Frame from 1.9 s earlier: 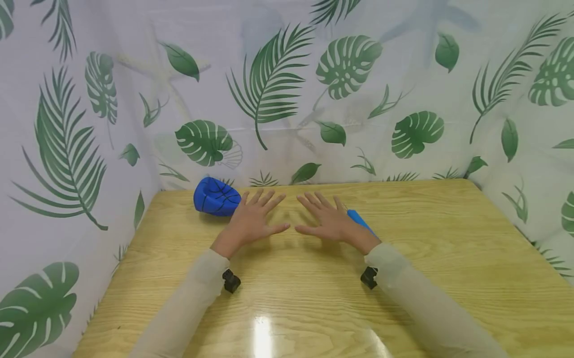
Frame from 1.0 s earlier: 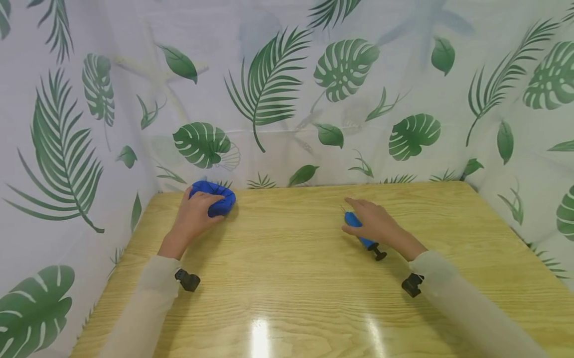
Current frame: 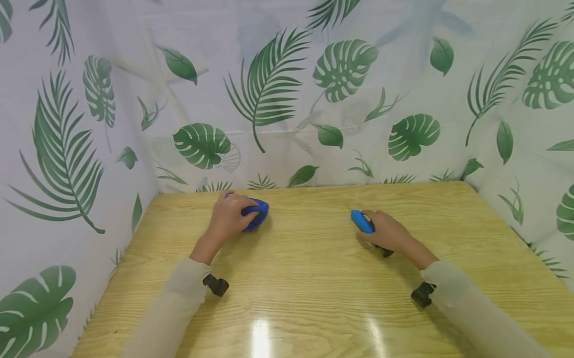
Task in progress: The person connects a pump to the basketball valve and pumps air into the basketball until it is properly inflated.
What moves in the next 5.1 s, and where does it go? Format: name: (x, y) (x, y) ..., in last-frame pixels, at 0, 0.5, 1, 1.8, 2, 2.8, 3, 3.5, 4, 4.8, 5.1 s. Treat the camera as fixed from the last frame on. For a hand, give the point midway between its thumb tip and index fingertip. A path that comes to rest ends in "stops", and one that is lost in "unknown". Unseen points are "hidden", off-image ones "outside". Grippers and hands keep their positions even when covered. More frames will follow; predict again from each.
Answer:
blue deflated basketball: (248, 212) (279, 220) (273, 221) (272, 220) (272, 220) (271, 219) (271, 219) (270, 217) (256, 204) (250, 208) (250, 208)
blue hand pump with black plunger: (366, 227) (361, 227) (335, 223) (320, 226) (320, 222) (311, 218) (307, 219) (296, 217) (285, 211) (298, 192) (301, 189)
left hand: (270, 206) (303, 216) (298, 217) (297, 218) (298, 220) (300, 224) (300, 225) (300, 225) (285, 209) (315, 201) (320, 200)
right hand: (362, 218) (357, 219) (337, 221) (325, 230) (327, 228) (322, 227) (319, 228) (313, 229) (298, 218) (314, 201) (318, 198)

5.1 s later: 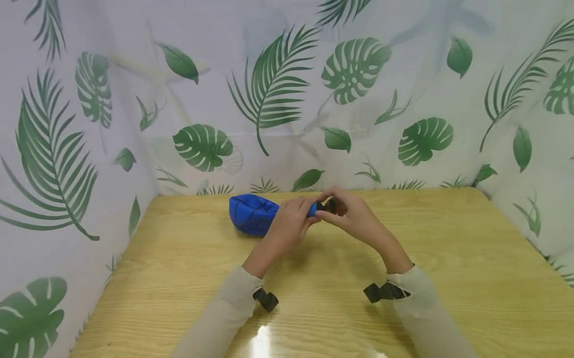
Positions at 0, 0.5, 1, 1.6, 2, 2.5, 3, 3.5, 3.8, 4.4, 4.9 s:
right hand: (324, 205) (338, 210) (371, 198) (334, 205) (343, 202) (354, 201) (333, 209) (372, 202) (362, 203) (334, 211) (366, 207)

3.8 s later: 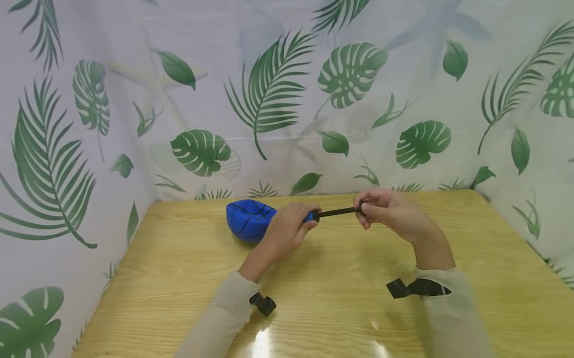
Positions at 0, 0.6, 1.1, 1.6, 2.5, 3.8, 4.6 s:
right hand: (360, 207) (331, 215) (363, 210) (346, 208) (356, 203) (339, 210) (338, 208)

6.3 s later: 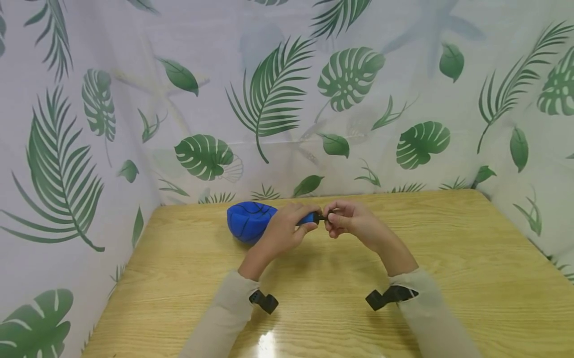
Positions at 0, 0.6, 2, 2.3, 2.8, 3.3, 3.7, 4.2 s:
right hand: (331, 214) (355, 207) (346, 216) (365, 206) (333, 211) (332, 218) (361, 210) (347, 210)

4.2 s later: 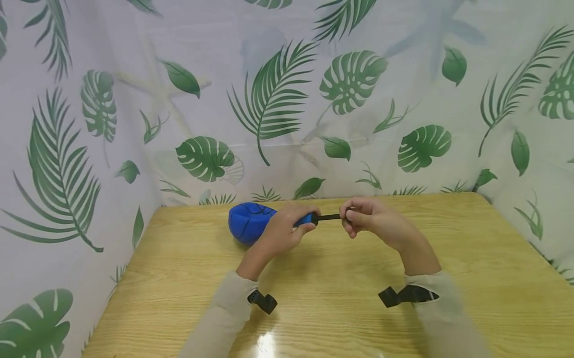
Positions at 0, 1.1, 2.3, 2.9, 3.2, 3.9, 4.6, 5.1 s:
right hand: (348, 214) (354, 214) (333, 222) (354, 206) (333, 210) (334, 219) (345, 213) (326, 218)

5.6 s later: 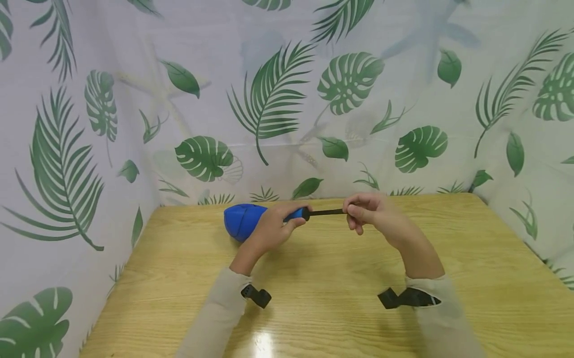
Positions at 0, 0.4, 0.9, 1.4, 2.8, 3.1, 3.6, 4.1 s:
blue hand pump with black plunger: (298, 214) (300, 218) (307, 223) (301, 216) (301, 217) (298, 215) (303, 220) (304, 220)
right hand: (348, 209) (346, 208) (328, 218) (346, 210) (338, 210) (358, 202) (328, 214) (329, 213)

